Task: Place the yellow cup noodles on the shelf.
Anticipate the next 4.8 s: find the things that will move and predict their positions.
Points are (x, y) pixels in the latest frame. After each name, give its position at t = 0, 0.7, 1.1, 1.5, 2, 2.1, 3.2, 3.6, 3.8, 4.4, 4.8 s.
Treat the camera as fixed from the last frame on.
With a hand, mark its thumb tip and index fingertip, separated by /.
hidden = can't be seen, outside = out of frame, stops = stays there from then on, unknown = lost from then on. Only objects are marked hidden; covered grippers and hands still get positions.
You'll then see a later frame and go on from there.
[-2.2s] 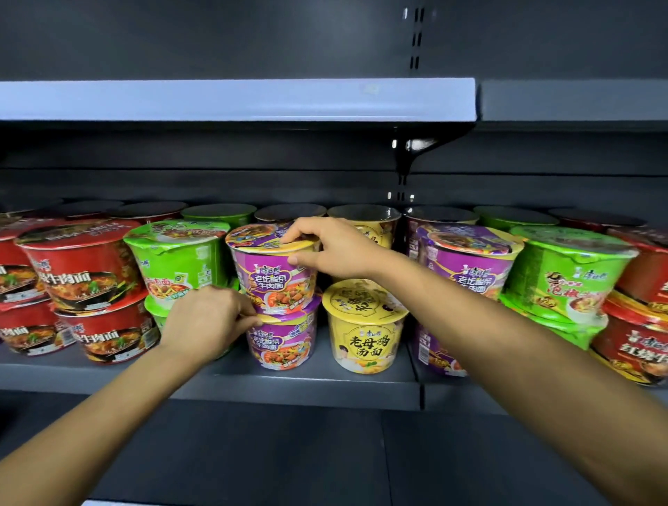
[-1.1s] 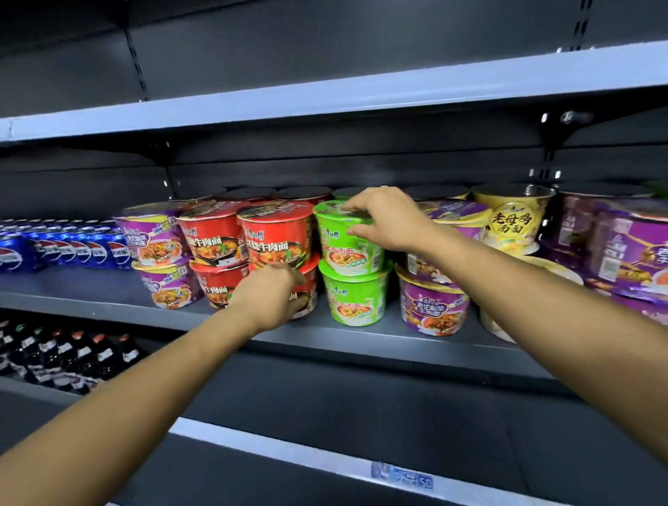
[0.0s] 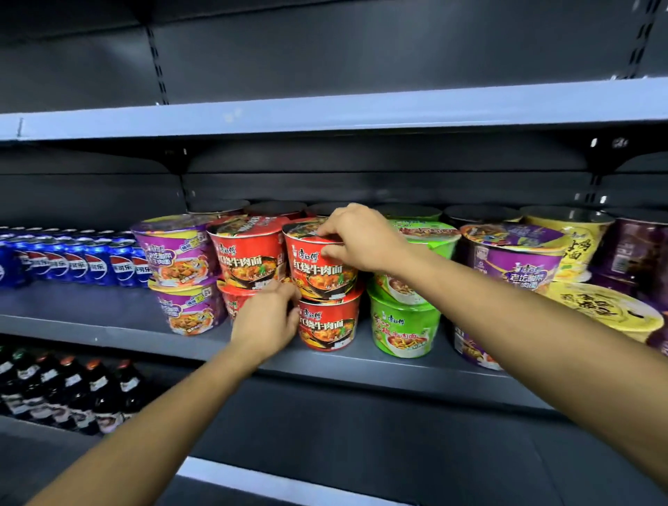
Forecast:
left hand: (295, 307)/(297, 297) (308, 299)/(300, 293) (311, 297)/(302, 292) (278, 321)/(272, 313) (241, 338)/(218, 317) (253, 334)/(226, 308) (272, 319)/(225, 300) (272, 329)/(223, 297) (257, 334)/(218, 297) (264, 322)/(232, 297) (193, 317)/(164, 311)
right hand: (320, 250)/(315, 231) (321, 250)/(313, 230) (321, 251)/(313, 232) (316, 247)/(311, 225) (244, 244)/(243, 221) (237, 246)/(237, 220) (239, 235)/(239, 223) (238, 236)/(239, 223) (242, 236)/(240, 226) (246, 237)/(243, 228) (217, 230)/(223, 214)

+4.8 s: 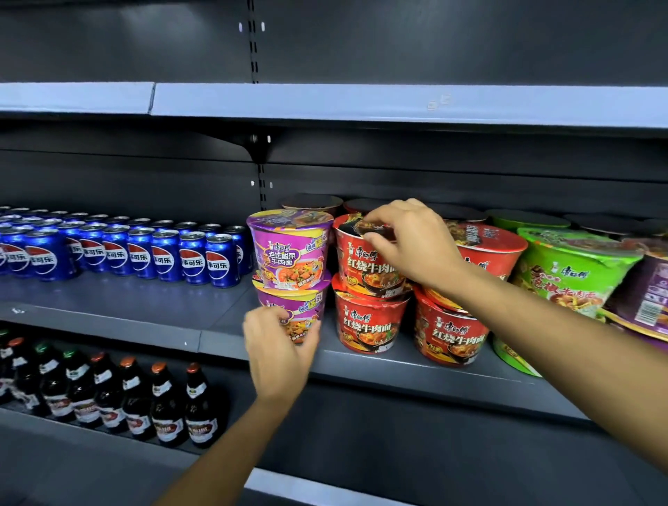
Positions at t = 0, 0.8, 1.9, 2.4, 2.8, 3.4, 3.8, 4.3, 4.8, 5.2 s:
left hand: (312, 325)/(284, 318) (311, 320)/(262, 309) (392, 248)/(386, 218) (386, 241)/(384, 232) (450, 251)/(450, 240) outside outside outside outside outside
right hand: (366, 231)/(366, 213) (299, 232)/(298, 216) (432, 248)/(428, 225) (479, 250)/(477, 234) (583, 267)/(579, 270) outside outside outside outside outside

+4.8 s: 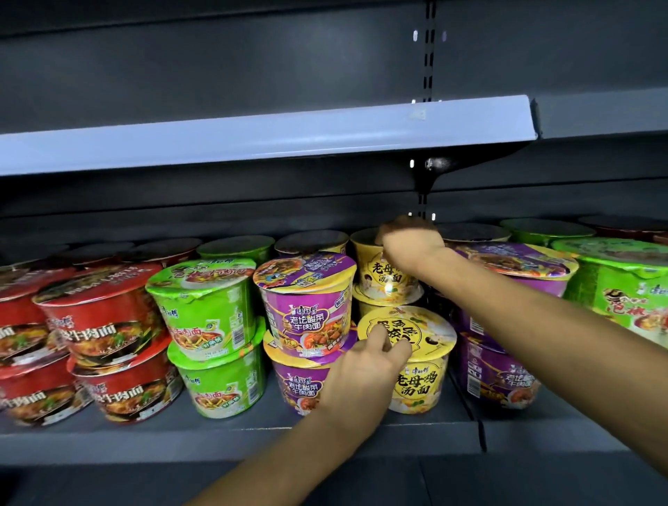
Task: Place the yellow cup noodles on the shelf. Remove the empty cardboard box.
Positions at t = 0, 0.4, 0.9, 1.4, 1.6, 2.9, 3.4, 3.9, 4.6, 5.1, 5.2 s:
left hand: (384, 393)/(392, 361) (382, 396)/(392, 363) (394, 359)/(401, 340) (224, 446)/(233, 442) outside outside outside outside outside outside outside
right hand: (393, 242)/(387, 235) (399, 240)/(387, 234) (366, 258)/(363, 251) (356, 341)/(360, 334) (298, 487)/(301, 493) outside outside outside outside outside unknown

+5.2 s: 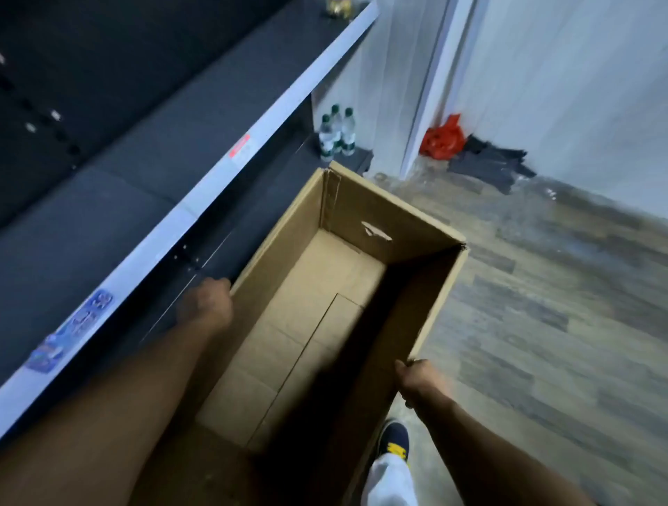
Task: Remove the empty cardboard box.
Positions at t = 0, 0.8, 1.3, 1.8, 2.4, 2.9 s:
empty brown cardboard box: (303, 349) outside outside outside outside outside
left hand: (222, 294)/(221, 292) (578, 42)/(561, 46) outside outside outside outside
right hand: (393, 361)/(398, 384) outside outside outside outside outside

